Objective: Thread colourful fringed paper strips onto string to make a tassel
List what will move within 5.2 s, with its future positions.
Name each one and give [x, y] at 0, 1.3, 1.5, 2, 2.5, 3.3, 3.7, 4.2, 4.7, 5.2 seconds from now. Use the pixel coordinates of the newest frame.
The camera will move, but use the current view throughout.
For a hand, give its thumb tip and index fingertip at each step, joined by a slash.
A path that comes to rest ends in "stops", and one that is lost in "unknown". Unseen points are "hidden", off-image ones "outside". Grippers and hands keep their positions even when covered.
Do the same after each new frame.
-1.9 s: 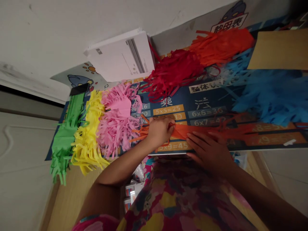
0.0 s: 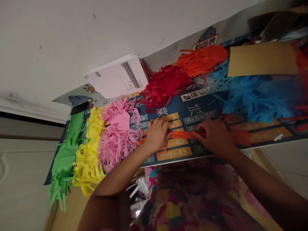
orange fringed paper strip: [183, 135] [182, 137] [183, 137] [182, 136] [182, 137] [182, 137] [180, 138] [181, 135] [190, 174] [180, 175]
left hand: [171, 132]/[170, 129] [170, 139]/[169, 139] [170, 138]/[168, 140] [170, 137]/[167, 137] [177, 141]/[175, 138] [170, 139]/[170, 139] [170, 138]/[174, 136] [181, 139]/[178, 139] [180, 161]/[184, 155] [176, 156]/[181, 152]
right hand: [195, 131]/[198, 131] [195, 132]/[196, 134] [194, 131]/[197, 134] [195, 131]/[197, 132] [188, 134]/[191, 136] [194, 134]/[196, 135] [193, 133]/[190, 135] [186, 137]/[189, 140] [185, 166]/[186, 159] [178, 153]/[182, 146]

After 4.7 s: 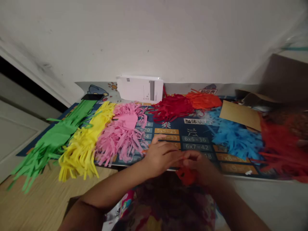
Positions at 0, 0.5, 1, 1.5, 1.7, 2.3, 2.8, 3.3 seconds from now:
orange fringed paper strip: [185, 172] [177, 172] [165, 169] [162, 170] [163, 171] [164, 172] [167, 169] [168, 165]
left hand: [180, 159]/[183, 156] [178, 154]/[182, 154] [169, 149]/[169, 154] [171, 147]/[170, 151] [173, 148]/[173, 151] [177, 157]/[177, 154] [180, 160]/[179, 159] [179, 158]/[179, 159]
right hand: [183, 163]/[183, 163] [179, 154]/[181, 152] [194, 123]/[192, 123] [196, 121]/[194, 122] [183, 143]/[181, 142] [178, 156]/[178, 154] [181, 160]/[181, 161] [182, 159]/[182, 159]

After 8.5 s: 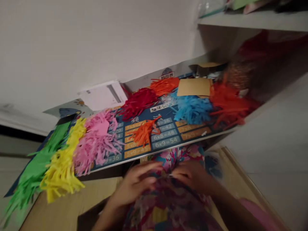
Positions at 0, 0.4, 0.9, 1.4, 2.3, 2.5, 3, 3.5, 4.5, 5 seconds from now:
orange fringed paper strip: [144, 132] [144, 132] [144, 132] [144, 132] [144, 132] [147, 134] [147, 141] [141, 140] [135, 141] [137, 145]
thin white string: [167, 176] [215, 176] [214, 185] [218, 173] [208, 150] [205, 145] [168, 152] [158, 147] [155, 123] [147, 127]
left hand: [152, 181]/[157, 173] [159, 161]/[157, 166] unknown
right hand: [179, 173]/[181, 180] [301, 197]/[303, 202] [247, 188]/[248, 189] [274, 196]/[258, 194] [233, 163]/[225, 165] [207, 149]/[203, 149] [156, 124]/[156, 124] [147, 123]/[146, 126] [157, 122]/[157, 127] [148, 127]/[148, 130]

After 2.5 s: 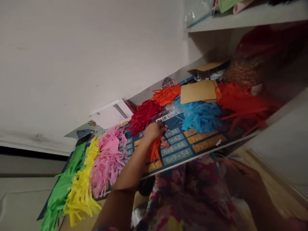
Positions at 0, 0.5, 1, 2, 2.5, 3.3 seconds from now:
orange fringed paper strip: [155, 146] [155, 158] [149, 156] [143, 159] [145, 164] [148, 168]
thin white string: [220, 156] [178, 170] [167, 165] [161, 137] [152, 143] [157, 145]
left hand: [164, 128]/[164, 128] [161, 142]/[159, 141] [152, 142]/[152, 141] [144, 141]/[150, 140] [143, 147]/[147, 143] [147, 151]/[147, 149]
right hand: [223, 160]/[218, 160] [162, 140]/[162, 138] [153, 139]/[152, 141] [163, 136]/[163, 141] [154, 144]/[155, 146] [156, 146]/[157, 148]

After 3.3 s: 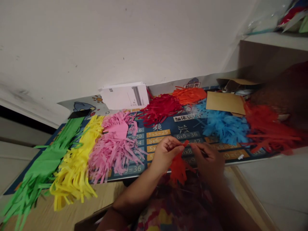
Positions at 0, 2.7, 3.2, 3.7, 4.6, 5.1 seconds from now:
blue fringed paper strip: hidden hidden hidden [223, 106] [228, 105] [182, 102]
brown paper envelope: [225, 103] [245, 79] [227, 94] [229, 101] stops
right hand: [191, 144]/[188, 147] [245, 102]/[251, 104] [235, 107]/[235, 110] [237, 98]/[236, 100] [237, 84]/[239, 88] [189, 90]/[188, 89]

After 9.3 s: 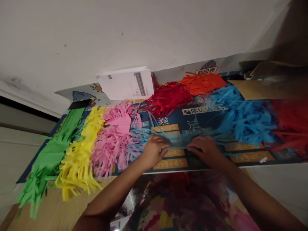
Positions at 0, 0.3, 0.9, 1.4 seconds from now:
left hand: [168, 148]/[171, 146] [168, 138]/[168, 138] [168, 138]/[167, 140] [171, 148]/[171, 145]
right hand: [189, 147]/[186, 147] [187, 139]/[190, 140] [185, 137]/[190, 140] [191, 147]/[184, 143]

